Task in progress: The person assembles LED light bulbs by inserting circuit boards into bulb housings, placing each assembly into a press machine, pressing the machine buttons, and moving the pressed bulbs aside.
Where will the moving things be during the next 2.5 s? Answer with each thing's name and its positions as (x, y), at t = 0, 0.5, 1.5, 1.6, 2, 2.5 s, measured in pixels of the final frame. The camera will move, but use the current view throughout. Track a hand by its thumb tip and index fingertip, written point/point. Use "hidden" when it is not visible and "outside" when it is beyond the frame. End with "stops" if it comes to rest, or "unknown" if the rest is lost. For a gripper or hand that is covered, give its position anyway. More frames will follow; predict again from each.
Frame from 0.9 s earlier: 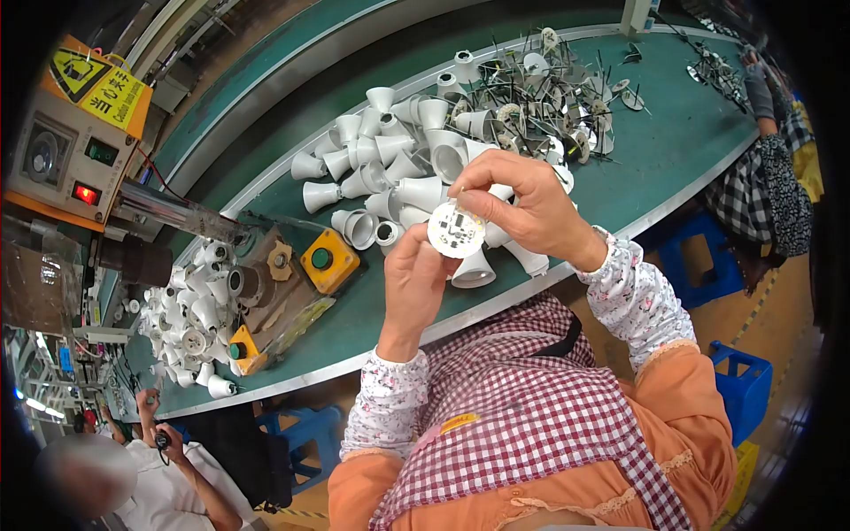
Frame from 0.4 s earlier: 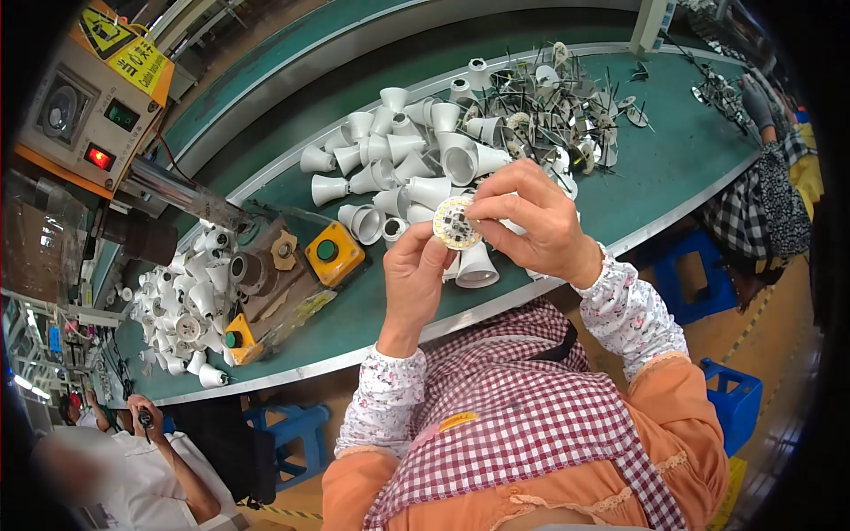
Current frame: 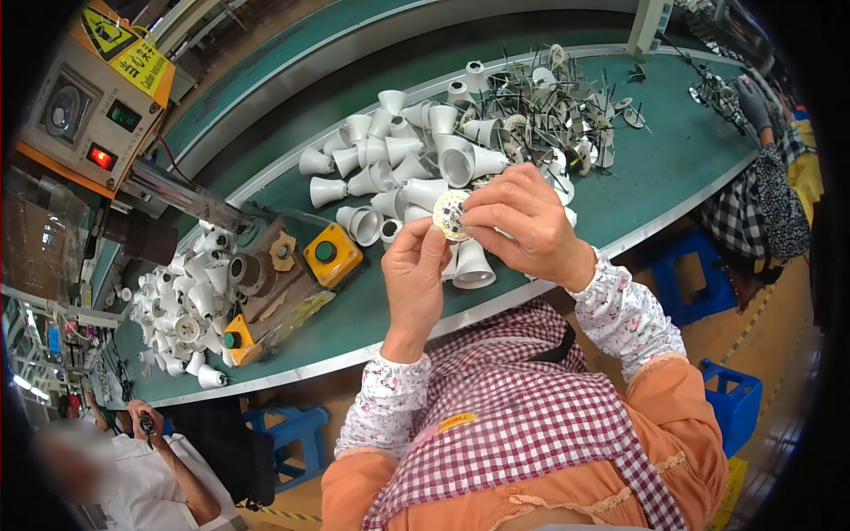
round LED circuit board with wires: (453, 215) (471, 221) (559, 171) (557, 168) (533, 180) (446, 225)
white bulb housing: (327, 192) (327, 192) (317, 185) (308, 182) (346, 218) (422, 253)
left hand: (434, 229)/(444, 222) (448, 236)/(455, 224) (315, 178)/(305, 191) (308, 169)/(295, 183) (379, 236)/(338, 188) (442, 268)/(398, 222)
right hand: (471, 228)/(473, 219) (472, 251)/(464, 170) (548, 204)/(542, 146) (549, 203)/(543, 146) (535, 214)/(528, 149) (465, 249)/(439, 202)

